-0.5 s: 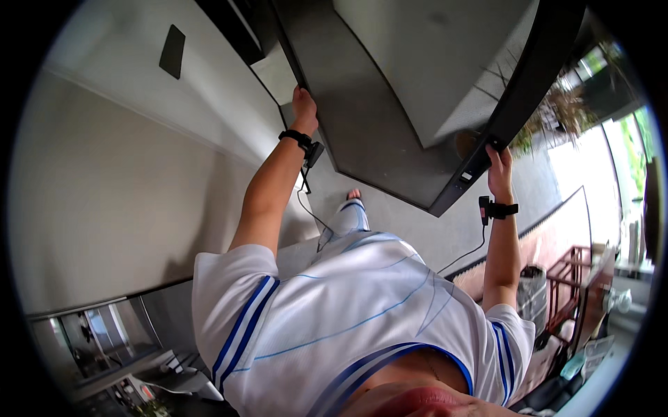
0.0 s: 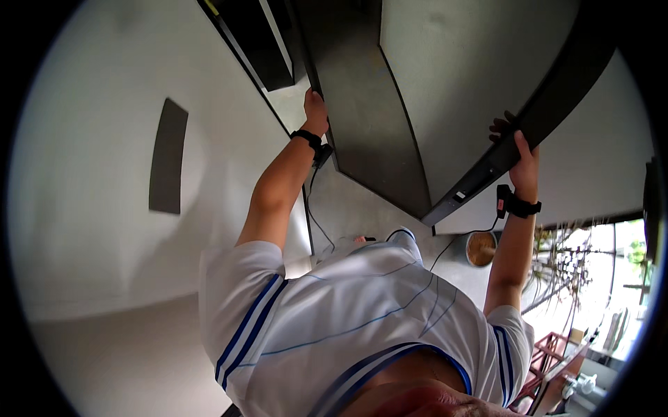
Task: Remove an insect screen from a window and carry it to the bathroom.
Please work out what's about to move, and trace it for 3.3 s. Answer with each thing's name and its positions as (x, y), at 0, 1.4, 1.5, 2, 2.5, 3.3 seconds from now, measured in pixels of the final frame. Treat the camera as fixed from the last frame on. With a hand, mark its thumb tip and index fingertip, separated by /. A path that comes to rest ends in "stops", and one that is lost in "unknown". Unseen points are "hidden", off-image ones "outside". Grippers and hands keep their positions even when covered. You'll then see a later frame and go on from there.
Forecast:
dark-framed insect screen: (428, 94) (92, 172) (90, 171) (88, 137) (88, 101) (84, 68)
left hand: (318, 88)/(321, 83) (100, 184)/(102, 180) (95, 184)/(97, 180) (93, 158)/(95, 153) (89, 121)/(92, 116) (83, 67)/(81, 68)
right hand: (521, 128)/(510, 113) (93, 183)/(100, 182) (90, 180)/(96, 178) (87, 139)/(94, 136) (86, 101)/(91, 97) (91, 73)/(90, 67)

